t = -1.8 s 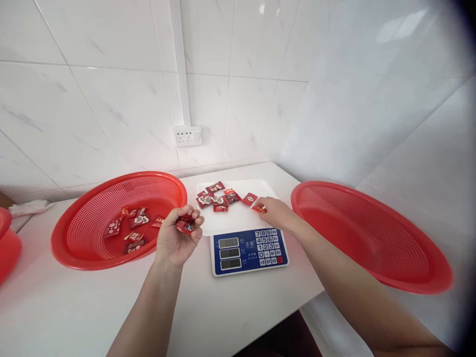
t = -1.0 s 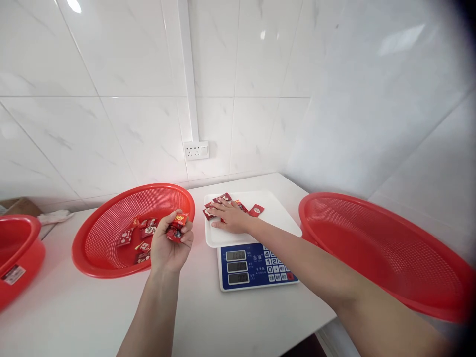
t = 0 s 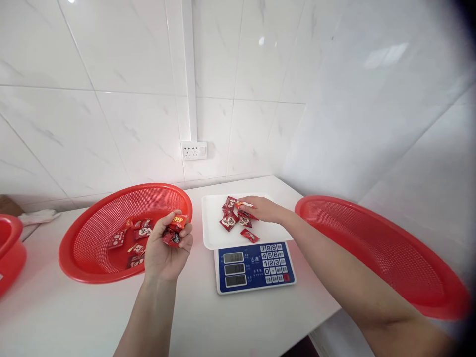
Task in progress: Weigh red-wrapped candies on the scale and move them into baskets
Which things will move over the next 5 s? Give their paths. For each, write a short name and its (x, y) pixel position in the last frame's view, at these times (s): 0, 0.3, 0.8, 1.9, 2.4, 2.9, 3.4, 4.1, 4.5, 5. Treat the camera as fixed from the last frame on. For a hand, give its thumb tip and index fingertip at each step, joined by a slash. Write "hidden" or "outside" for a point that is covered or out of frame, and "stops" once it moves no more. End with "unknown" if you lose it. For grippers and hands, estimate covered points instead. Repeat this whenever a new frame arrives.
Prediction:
dark red candy with black print: (172, 238) (170, 239) (171, 239) (174, 240) (177, 237) (171, 233) (177, 241) (176, 247) (179, 248) (180, 248)
orange-red candy with yellow lettering: (178, 221) (178, 222) (179, 221) (179, 222) (184, 223) (178, 221) (184, 227) (184, 231) stops
left hand: (176, 216)/(177, 214) (176, 216)/(177, 214) (177, 217)/(178, 215) (178, 217)/(179, 215) (180, 218)/(183, 215) (170, 214)/(178, 215) (181, 220)/(181, 216) (187, 222)/(187, 217) stops
right hand: (240, 205)/(234, 204) (257, 221)/(249, 213) (256, 222)/(248, 218) (234, 209)/(226, 208) (238, 225)/(231, 218) (282, 250)/(275, 242) (283, 251)/(274, 245) (274, 227)/(267, 220) (234, 238)/(230, 227) (224, 225)/(222, 215)

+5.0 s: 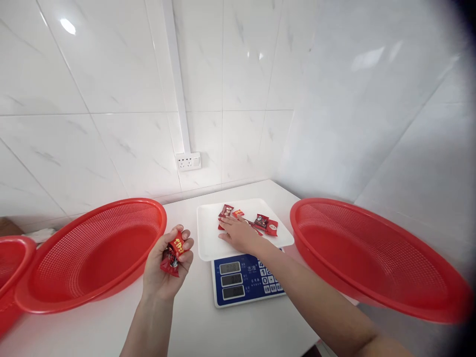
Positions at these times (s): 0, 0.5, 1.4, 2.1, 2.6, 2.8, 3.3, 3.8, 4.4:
dark red candy with black print: (170, 262) (180, 258) hidden hidden hidden hidden hidden hidden (157, 275)
orange-red candy with yellow lettering: (177, 245) (185, 245) hidden hidden hidden hidden hidden hidden (165, 261)
red candy with white lettering: (221, 222) (219, 220) (218, 244) (148, 244) (153, 255) (156, 261) (167, 282) (161, 288) (158, 290)
red plastic basket: (95, 254) (95, 254) (95, 254) (92, 255) (107, 262) (112, 266) stops
left hand: (179, 234)/(179, 230) (189, 229)/(187, 229) (214, 240)/(212, 255) (151, 242)/(152, 248) (170, 254)/(175, 248) (177, 250)/(182, 244) (184, 242)/(184, 240) (178, 243)/(179, 241) (171, 241)/(173, 239)
right hand: (219, 234)/(217, 224) (221, 218)/(217, 219) (219, 232)/(221, 243) (240, 214)/(235, 205) (258, 227)/(252, 220) (268, 230)/(262, 221) (266, 226)/(260, 224) (261, 219)/(257, 212) (227, 218)/(223, 215)

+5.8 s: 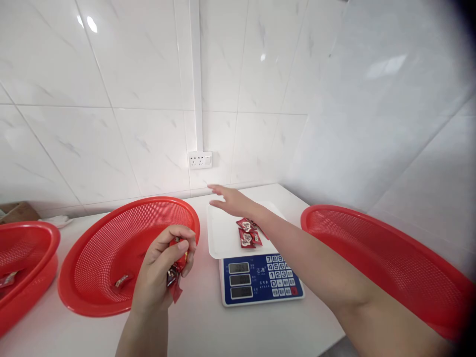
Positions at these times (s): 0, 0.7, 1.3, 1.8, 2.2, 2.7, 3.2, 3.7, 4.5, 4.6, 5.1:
dark red candy with black print: (173, 276) (178, 280) (182, 261) (180, 253) (187, 264) (187, 263) (185, 265) (184, 266) (189, 267) (195, 271) (215, 249)
orange-red candy with yellow lettering: (181, 260) (186, 265) (191, 245) (188, 239) (197, 246) (197, 244) (196, 246) (195, 247) (199, 248) (205, 252) (223, 241)
red candy with white lettering: (176, 292) (180, 294) (181, 276) (178, 263) (184, 277) (185, 277) (183, 280) (182, 282) (187, 283) (192, 287) (218, 257)
small red-wrapped candy: hidden (245, 228) (204, 199) (150, 236) stops
red candy with large white label: (247, 239) (247, 239) (247, 239) (245, 236) (206, 209) (156, 251) stops
dark red candy with black print: hidden hidden hidden hidden hidden (252, 220) (202, 214) (143, 286) stops
small orange-red candy: (246, 214) (246, 214) (246, 214) (246, 214) (246, 214) (246, 214) (243, 212) (240, 210) (119, 292) stops
pair of red-wrapped candies: hidden hidden hidden hidden (262, 236) (262, 236) (262, 236) (262, 236) (260, 226) (240, 218) (131, 257)
left hand: (189, 240)/(190, 239) (193, 242)/(195, 241) (192, 232)/(192, 230) (186, 227)/(188, 226) (195, 232)/(197, 232) (196, 232)/(198, 231) (195, 232)/(196, 233) (194, 232)/(196, 233) (198, 233)/(199, 235) (205, 236)/(207, 238) (210, 232)/(216, 233)
right hand: (209, 204)/(206, 186) (246, 237)/(237, 228) (212, 208)/(208, 187) (251, 249)/(236, 233) (212, 207)/(207, 191) (250, 226)/(249, 217) (220, 203)/(217, 187) (237, 214)/(236, 213) (255, 223)/(248, 223) (236, 214)/(230, 209) (233, 252)/(227, 226)

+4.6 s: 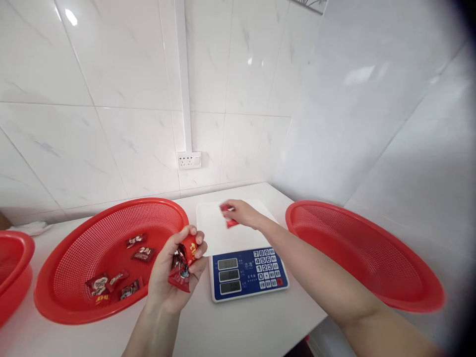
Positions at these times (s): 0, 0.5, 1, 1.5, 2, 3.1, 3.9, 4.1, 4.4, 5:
dark red candy with black print: (180, 266) (203, 246) (229, 230) (247, 221) (247, 221) (247, 221) (247, 221) (247, 221) (247, 221) (237, 219)
orange-red candy with yellow lettering: (191, 248) (211, 238) (219, 244) (226, 237) (236, 235) (240, 227) stops
red candy with white lettering: (178, 282) (206, 254) (213, 242) (221, 247) (223, 239) (237, 252) (240, 254) (249, 237) (251, 236) hidden
pair of red-wrapped candies: (228, 215) (116, 260) stops
left hand: (191, 233)/(193, 235) (199, 230)/(204, 230) (206, 229)/(213, 227) (218, 236)/(216, 226) (221, 236)/(219, 228) (244, 254)/(234, 265) (241, 250)/(236, 270) (230, 241)/(230, 257) (221, 236)/(224, 251) (223, 238)/(225, 252)
right hand: (225, 212)/(219, 207) (220, 247)/(215, 223) (238, 230)/(234, 229) (253, 229)/(245, 224) (234, 240)/(235, 245) (238, 243)/(247, 256) (244, 240)/(251, 261) (251, 229)/(263, 247) (256, 226)/(256, 232) (244, 228)/(235, 219)

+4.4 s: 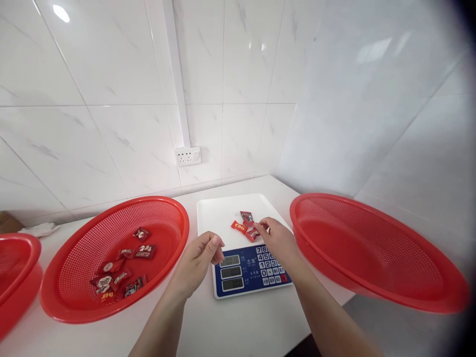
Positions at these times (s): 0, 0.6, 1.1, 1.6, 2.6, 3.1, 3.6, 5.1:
dark red candy with black print: (247, 217) (237, 216) (233, 213) (237, 215) stops
red candy with white lettering: (252, 233) hidden hidden (250, 227) (237, 248) (240, 252) stops
left hand: (218, 236)/(222, 250) (219, 238)/(223, 252) (215, 236)/(220, 248) (221, 240)/(222, 251) (241, 251)/(242, 250) (243, 256)/(248, 249) (240, 248)/(238, 257) (235, 239)/(234, 261)
right hand: (257, 222)/(258, 228) (245, 224)/(236, 215) (233, 231)/(226, 220) (248, 229)/(242, 222) (243, 241)/(242, 248) (244, 249)/(247, 253) (247, 243)/(249, 255) (239, 255)/(239, 268)

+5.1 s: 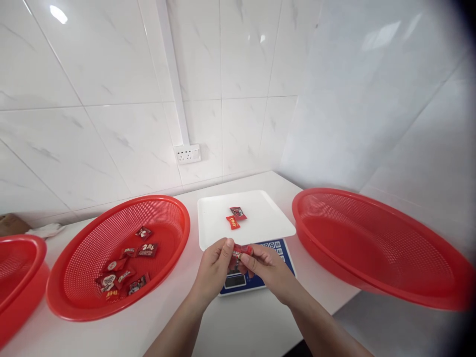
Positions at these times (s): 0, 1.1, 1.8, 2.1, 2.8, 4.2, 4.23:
dark red candy with black print: (238, 213) (238, 213) (238, 213) (238, 213) (238, 213) (225, 239) (225, 238)
red candy with white lettering: (242, 251) (236, 248) (237, 252) (240, 256) (247, 232) (251, 217) (251, 217)
left hand: (234, 238)/(235, 260) (228, 237)/(223, 259) (227, 237)/(221, 260) (234, 241)/(232, 254) (213, 228)/(217, 240) (221, 233)/(223, 246) (222, 233)/(223, 246)
right hand: (239, 254)/(239, 266) (243, 249)/(247, 265) (237, 259)/(236, 275) (237, 263)/(239, 278) (250, 234)/(254, 249) (229, 246)/(225, 224) (229, 244)/(226, 229)

